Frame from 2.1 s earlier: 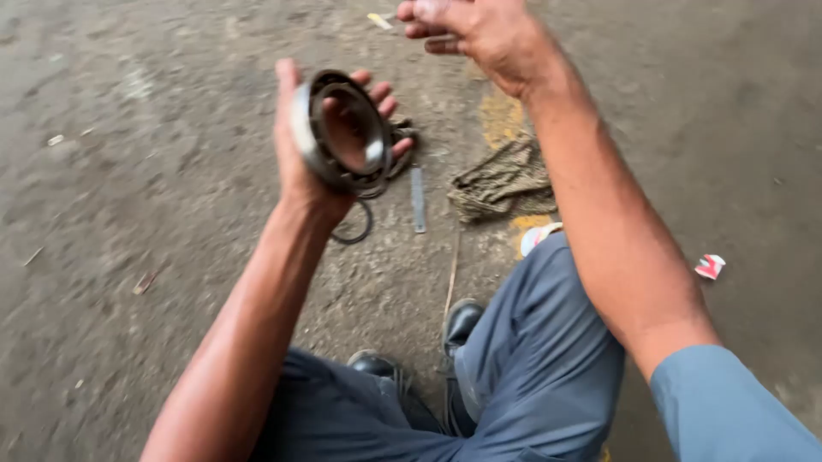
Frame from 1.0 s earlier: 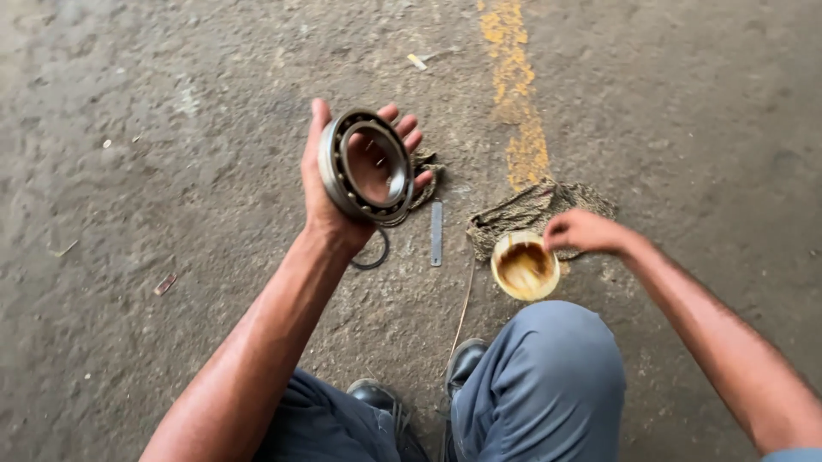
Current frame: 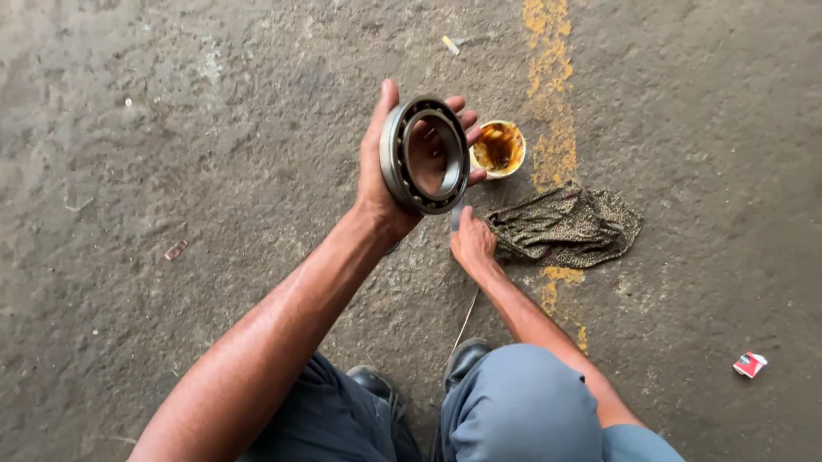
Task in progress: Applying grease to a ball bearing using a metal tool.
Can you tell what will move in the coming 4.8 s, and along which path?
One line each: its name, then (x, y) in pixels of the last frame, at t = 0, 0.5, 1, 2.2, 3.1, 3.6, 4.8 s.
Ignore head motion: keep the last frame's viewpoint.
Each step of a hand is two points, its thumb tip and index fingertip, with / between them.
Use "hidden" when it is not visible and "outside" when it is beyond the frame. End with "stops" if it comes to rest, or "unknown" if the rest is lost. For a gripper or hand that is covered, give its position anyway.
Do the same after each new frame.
steel ball bearing: (425, 155) (435, 154) (461, 152) (398, 143) (405, 137) (408, 137) (423, 138)
flat metal strip: (456, 219) (493, 236) (529, 252) (441, 211) (440, 207) (479, 197) (518, 128)
large patterned rag: (565, 227) (565, 227) (586, 224) (548, 266) stops
left hand: (379, 86)/(460, 100) (386, 77)/(477, 95) (423, 76)/(507, 96) (340, 84)/(424, 83) (340, 76)/(424, 76) (343, 77)/(424, 85) (359, 67)/(442, 84)
right hand: (458, 230)/(468, 216) (450, 225)/(456, 219) (526, 275)/(522, 249) (440, 199)/(434, 199) (450, 219)/(448, 198) (503, 208)/(496, 199) (536, 120)/(533, 119)

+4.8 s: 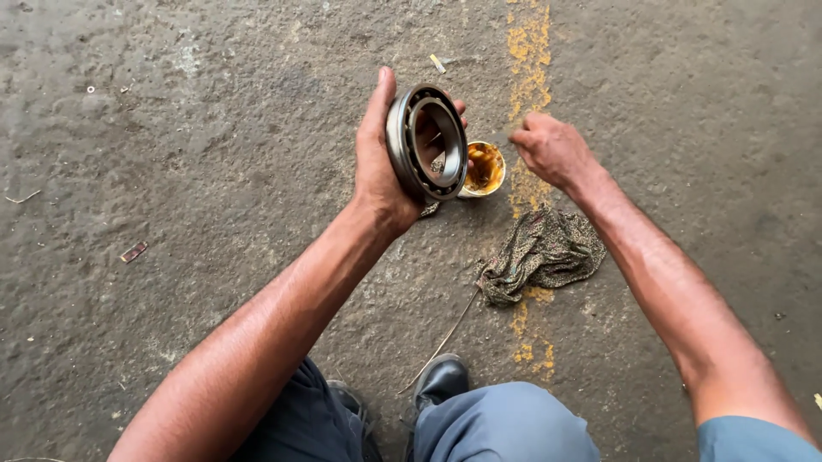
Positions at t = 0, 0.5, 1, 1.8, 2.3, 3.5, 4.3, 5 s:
steel ball bearing: (428, 144) (430, 142) (432, 140) (444, 145) (447, 147) (395, 85) (347, 55) (376, 75)
flat metal strip: (506, 145) (502, 144) (507, 168) (501, 160) (518, 171) (480, 27) (439, 71) (514, 140)
left hand: (377, 73)/(447, 97) (382, 73)/(448, 98) (384, 68)/(452, 98) (400, 75)/(457, 103) (407, 78)/(462, 107) (350, 58)/(365, 46) (291, 17)/(311, 13) (329, 36)/(348, 30)
right hand: (515, 143)/(513, 142) (509, 149)/(510, 151) (521, 157)/(521, 158) (516, 162)/(515, 167) (538, 166)/(529, 167) (510, 94)/(501, 66) (463, 97)/(446, 68) (527, 153)/(525, 137)

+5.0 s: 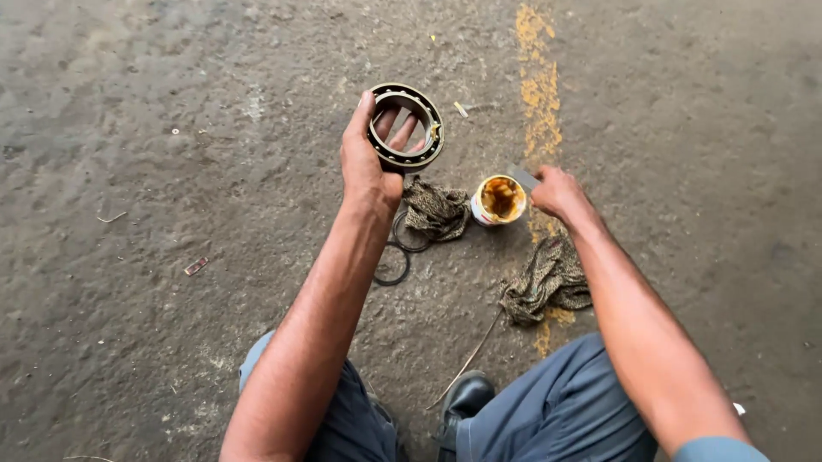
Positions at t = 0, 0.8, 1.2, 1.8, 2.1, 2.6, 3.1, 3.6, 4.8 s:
steel ball bearing: (402, 127) (410, 135) (413, 136) (424, 142) (425, 142) (427, 142) (426, 142) (425, 142) (414, 126)
white tub of yellow grease: (498, 200) (474, 183) stops
flat metal strip: (525, 180) (482, 215) (493, 162) (494, 162) (491, 153) (485, 165) (479, 177) (485, 176) (493, 88)
left hand: (364, 97)/(379, 91) (377, 105)/(387, 100) (380, 106)/(392, 101) (394, 112)/(407, 108) (395, 112)/(408, 110) (398, 109)/(408, 106) (397, 110)/(408, 106) (395, 110)/(409, 108) (376, 84)/(392, 89)
right hand: (538, 190)/(535, 177) (497, 221)/(497, 222) (518, 170)/(504, 163) (511, 148)/(509, 152) (504, 141)/(502, 147) (473, 155)/(473, 157) (472, 152)/(471, 150) (501, 151)/(493, 150) (516, 134)/(503, 120)

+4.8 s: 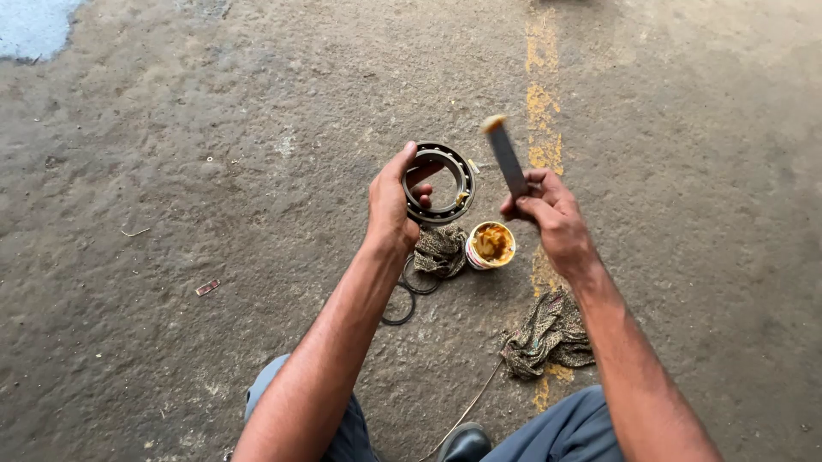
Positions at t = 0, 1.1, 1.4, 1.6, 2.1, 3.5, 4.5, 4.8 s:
steel ball bearing: (435, 184) (423, 175) (433, 176) (430, 175) (427, 172) (455, 179) (427, 172) (431, 170)
flat metal strip: (506, 159) (485, 194) (496, 167) (492, 167) (482, 204) (496, 199) (492, 197) (491, 189)
left hand: (408, 146)/(420, 151) (387, 145)/(400, 151) (408, 143)/(417, 148) (415, 144)/(419, 145) (414, 143)/(417, 142) (458, 155)/(453, 149) (398, 150)/(405, 151) (396, 149)/(407, 150)
right hand: (524, 198)/(512, 186) (531, 203)/(506, 191) (537, 183)/(525, 171) (533, 180)/(516, 167) (522, 219)/(503, 208) (532, 200)/(519, 194) (530, 211)/(516, 198) (528, 209)/(515, 193)

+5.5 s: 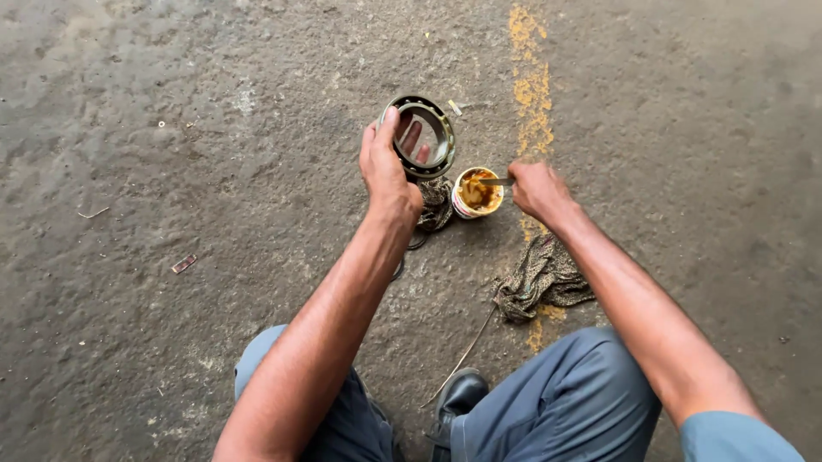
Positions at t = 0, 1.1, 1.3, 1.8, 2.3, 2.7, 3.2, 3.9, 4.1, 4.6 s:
steel ball bearing: (417, 137) (413, 133) (409, 130) (410, 132) (405, 129) (399, 127) (420, 120) (423, 116) (419, 119) (449, 136)
flat metal strip: (496, 181) (523, 128) (541, 131) (483, 155) (474, 154) (459, 175) (481, 148) (496, 112) (517, 96) (510, 115)
left hand: (389, 113)/(392, 114) (380, 109)/(384, 110) (378, 109)/(374, 112) (387, 113)/(378, 103) (378, 111)/(369, 106) (378, 113)/(365, 106) (408, 103)/(397, 85) (388, 108)/(384, 95) (387, 109)/(385, 98) (417, 114)/(422, 120)
right hand: (522, 179)/(515, 185) (553, 138)/(549, 139) (547, 154)/(542, 149) (513, 174)/(505, 162) (511, 175)/(498, 161) (495, 198)/(479, 179) (519, 165)/(502, 150) (504, 134)/(497, 131) (520, 121)/(516, 115) (513, 132)/(502, 130)

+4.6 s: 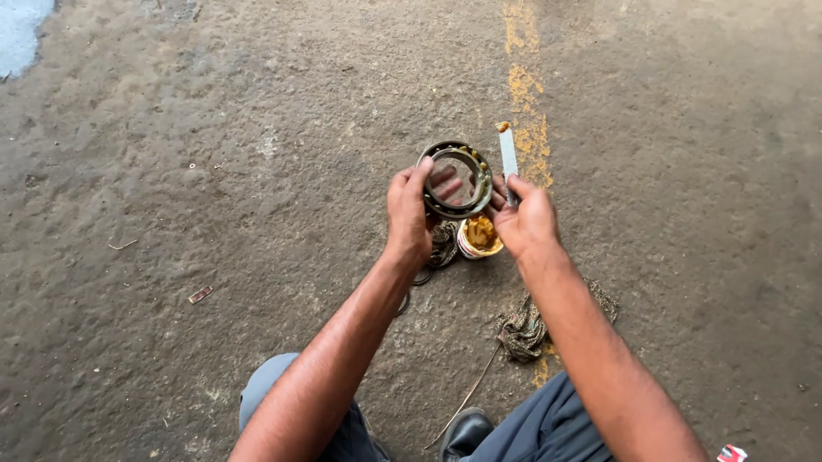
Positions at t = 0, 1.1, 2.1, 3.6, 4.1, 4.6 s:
steel ball bearing: (453, 180) (418, 156) (425, 150) (431, 172) (413, 159) (420, 166)
flat metal strip: (509, 160) (480, 158) (479, 191) (489, 220) (499, 155) (485, 164)
left hand: (424, 161)/(428, 166) (373, 137)/(397, 151) (394, 133)/(415, 147) (401, 151)/(423, 167) (386, 148)/(399, 150) (406, 171)/(409, 155)
right hand: (512, 176)/(502, 174) (508, 181)/(492, 161) (519, 214)/(502, 196) (504, 225)/(495, 219) (526, 179)/(513, 168) (525, 178)/(504, 168)

